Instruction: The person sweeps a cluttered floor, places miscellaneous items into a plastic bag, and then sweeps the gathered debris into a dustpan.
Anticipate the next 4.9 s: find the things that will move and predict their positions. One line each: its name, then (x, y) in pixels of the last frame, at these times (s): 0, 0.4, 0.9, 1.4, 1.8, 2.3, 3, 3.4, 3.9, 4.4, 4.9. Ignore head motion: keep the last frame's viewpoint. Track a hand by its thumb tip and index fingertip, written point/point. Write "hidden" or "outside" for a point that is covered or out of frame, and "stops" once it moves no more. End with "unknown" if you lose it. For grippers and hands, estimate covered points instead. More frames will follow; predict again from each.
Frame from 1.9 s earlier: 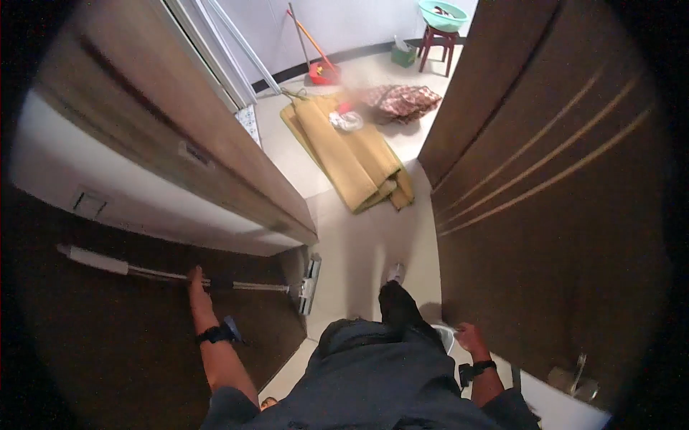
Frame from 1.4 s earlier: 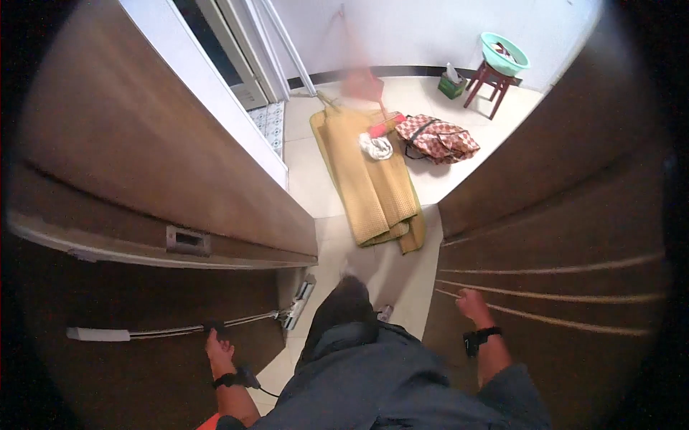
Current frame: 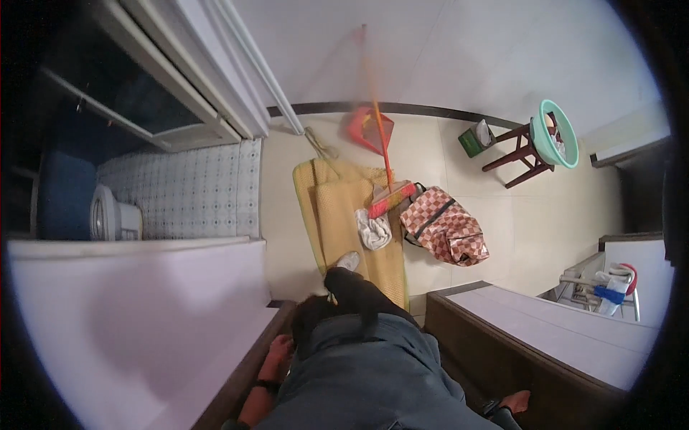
red broom with orange handle: (379, 118) (379, 118) (379, 118) (357, 105) (361, 118) (404, 168) (322, 344) (284, 365) (295, 412) outside outside
red long-handled dustpan: (370, 129) (370, 129) (370, 129) (364, 117) (369, 110) (370, 119) (425, 262) (408, 367) (381, 388) (371, 427) outside
left hand: (290, 342)/(289, 339) (257, 194)/(258, 191) (344, 65)/(330, 52) (345, 52)/(345, 45) (369, 62)/(376, 60) (435, 34)/(437, 36) (554, 313)/(548, 304) outside outside outside outside
right hand: (522, 384)/(519, 388) (509, 355)/(504, 358) (439, 249)/(439, 249) (394, 153)/(394, 156) (387, 74)/(374, 77) (445, 139)/(434, 141) (316, 377)/(329, 378) (292, 385)/(286, 390) outside outside outside

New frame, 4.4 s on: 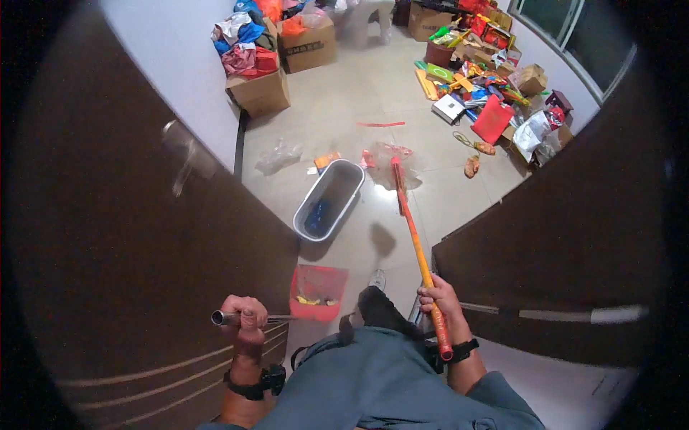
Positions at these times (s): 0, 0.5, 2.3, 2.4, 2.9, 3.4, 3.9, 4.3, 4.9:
red broom with orange handle: (420, 255) (420, 139) (311, 118) (311, 120) (366, 115) (415, 123) (391, 105) (422, 132) (411, 129)
red long-handled dustpan: (318, 293) (321, 156) (328, 119) (328, 120) (321, 133) (312, 146) (315, 142) (322, 150) (309, 160)
crumpled clear plastic bag: (279, 157) (279, 157) (279, 157) (280, 159) (332, 143) (364, 139) (363, 130) (370, 147) (376, 162)
small orange and blue box: (326, 161) (326, 161) (326, 161) (326, 161) (326, 161) (372, 156) (363, 152) stops
thin red strip: (381, 125) (381, 125) (381, 125) (381, 125) (381, 125) (381, 125) (381, 125) (393, 135) (404, 143)
left hand: (248, 311)/(248, 312) (245, 143)/(249, 160) (320, 139)/(337, 142) (322, 141)/(339, 143) (307, 160)/(321, 165) (286, 167)/(295, 174) (282, 150)/(292, 156) (287, 176)/(299, 183) (291, 191)/(303, 199)
right hand: (421, 288)/(422, 272) (430, 164)/(429, 156) (332, 110)/(326, 112) (330, 113)/(325, 116) (392, 105)/(396, 108) (451, 126)/(442, 126) (407, 109)/(403, 111) (449, 137)/(445, 142) (436, 138)/(432, 141)

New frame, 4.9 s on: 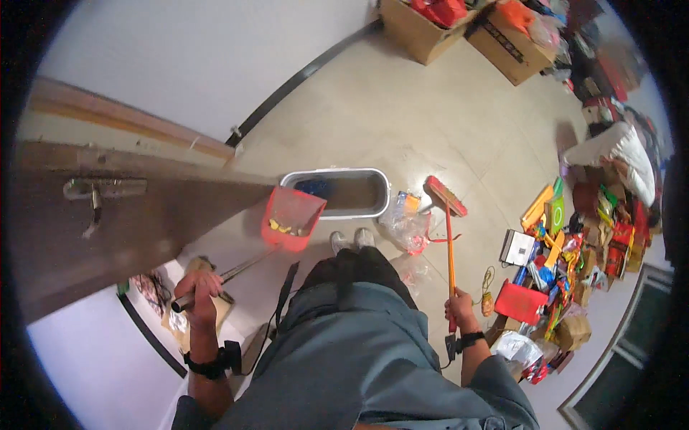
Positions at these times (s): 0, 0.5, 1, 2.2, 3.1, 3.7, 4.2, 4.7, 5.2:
red broom with orange handle: (451, 261) (441, 194) (358, 170) (343, 236) (412, 231) (389, 245) (354, 253) (315, 267) (340, 236)
red long-handled dustpan: (292, 219) (261, 244) (256, 298) (239, 304) (229, 315) (212, 320) (211, 339) (214, 360) (223, 340)
gray oblong mop bucket: (335, 193) (335, 193) (335, 193) (335, 193) (337, 210) (318, 220) (287, 237) (255, 250) (242, 250)
left hand: (202, 277)/(206, 292) (197, 331)/(208, 343) (229, 384)/(243, 390) (199, 385)/(212, 391) (192, 379)/(204, 386) (190, 380)/(200, 386) (198, 400)/(209, 406) (197, 425)/(209, 429) (195, 421)/(204, 424)
right hand: (450, 295)/(447, 289) (470, 244)/(466, 225) (412, 180)/(401, 173) (398, 261)/(392, 256) (447, 263)/(445, 256) (427, 281)/(423, 270) (397, 284)/(388, 274) (355, 280)/(356, 282) (385, 271)/(377, 259)

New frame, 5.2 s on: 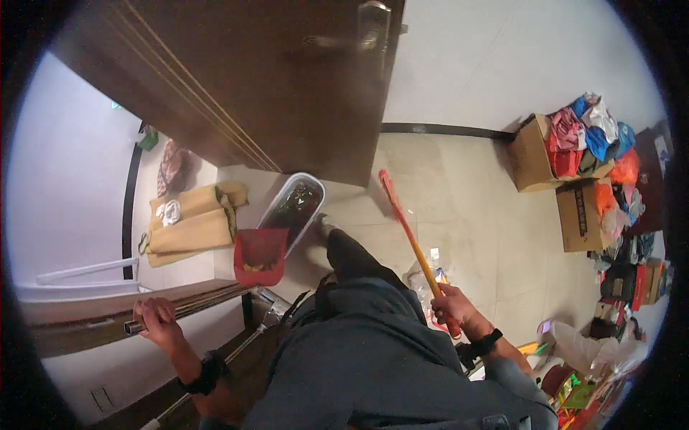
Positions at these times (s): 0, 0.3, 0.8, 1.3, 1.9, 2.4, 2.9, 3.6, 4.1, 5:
red broom with orange handle: (419, 256) (449, 220) (490, 170) (447, 187) (473, 184) (474, 223) (433, 169) (431, 174) (423, 166) (434, 184)
red long-handled dustpan: (261, 257) (301, 235) (377, 190) (398, 162) (395, 172) (394, 169) (391, 165) (379, 169) (387, 164) (382, 163)
left hand: (143, 301)/(149, 312) (153, 283)/(159, 296) (270, 223)/(272, 236) (318, 192)/(319, 204) (332, 201)/(332, 205) (337, 206)/(337, 207) (339, 210)/(340, 211) (334, 222)/(334, 221) (339, 210)/(339, 211) (343, 211)/(344, 210)
right hand: (433, 302)/(430, 290) (455, 259)/(458, 240) (484, 186)/(484, 187) (455, 226)/(453, 215) (479, 209)/(479, 211) (487, 260)/(486, 250) (434, 197)/(433, 192) (452, 208)/(446, 198) (443, 200)/(434, 186) (464, 220)/(454, 208)

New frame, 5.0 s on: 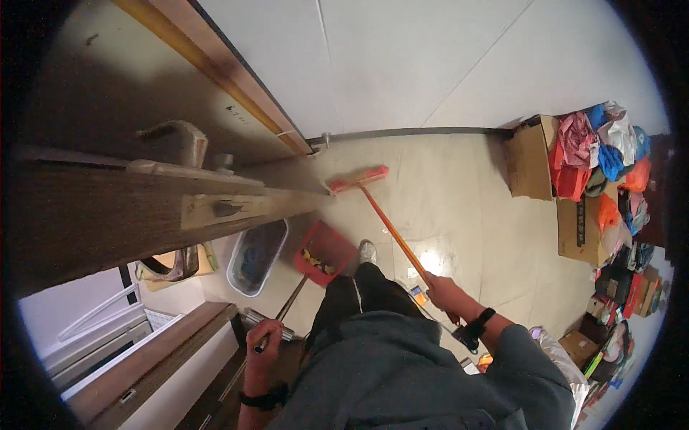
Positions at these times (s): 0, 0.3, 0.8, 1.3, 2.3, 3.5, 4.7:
red broom with orange handle: (399, 241) (378, 211) (431, 277) (426, 205) (419, 199) (424, 333) (471, 351)
red long-handled dustpan: (324, 254) (325, 253) (325, 255) (328, 247) (333, 241) (350, 273) (432, 289)
left hand: (279, 328)/(280, 329) (275, 336)/(274, 335) (282, 323)/(283, 317) (289, 330)/(289, 324) (274, 314)/(275, 306) (305, 315)/(300, 315) (415, 302)/(411, 302)
right hand: (428, 288)/(421, 270) (389, 250)/(385, 236) (458, 335)/(453, 316) (436, 244)/(435, 233) (434, 248)/(429, 242) (429, 377)/(431, 361) (450, 379)/(452, 374)

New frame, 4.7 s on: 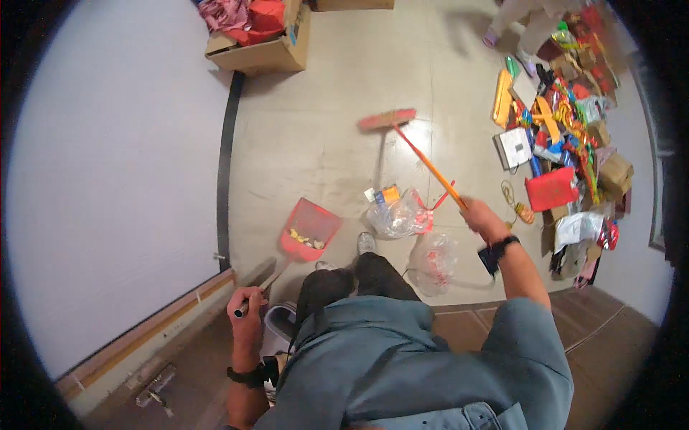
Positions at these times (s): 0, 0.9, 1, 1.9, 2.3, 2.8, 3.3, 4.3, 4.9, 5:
red broom with orange handle: (434, 172) (416, 274) (414, 278) (407, 327) (374, 346) (352, 363) (342, 357) (394, 315) stops
red long-handled dustpan: (309, 230) (317, 201) (314, 208) (326, 203) (338, 175) (345, 169) stops
left hand: (256, 292)/(258, 293) (249, 239)/(245, 244) (251, 243)/(247, 247) (256, 189)/(251, 197) (284, 155)/(277, 163) (291, 113)/(292, 104) (302, 171)/(301, 165) (357, 239)/(358, 235) (387, 260)/(388, 249) (386, 256)/(386, 251)
right hand: (463, 209)/(460, 203) (392, 333)/(403, 319) (386, 325)/(397, 314) (372, 354)/(390, 346) (335, 366)/(356, 362) (295, 370)/(316, 372) (301, 342)/(308, 343) (398, 295)/(394, 305) (370, 267)/(378, 262) (359, 269)/(367, 263)

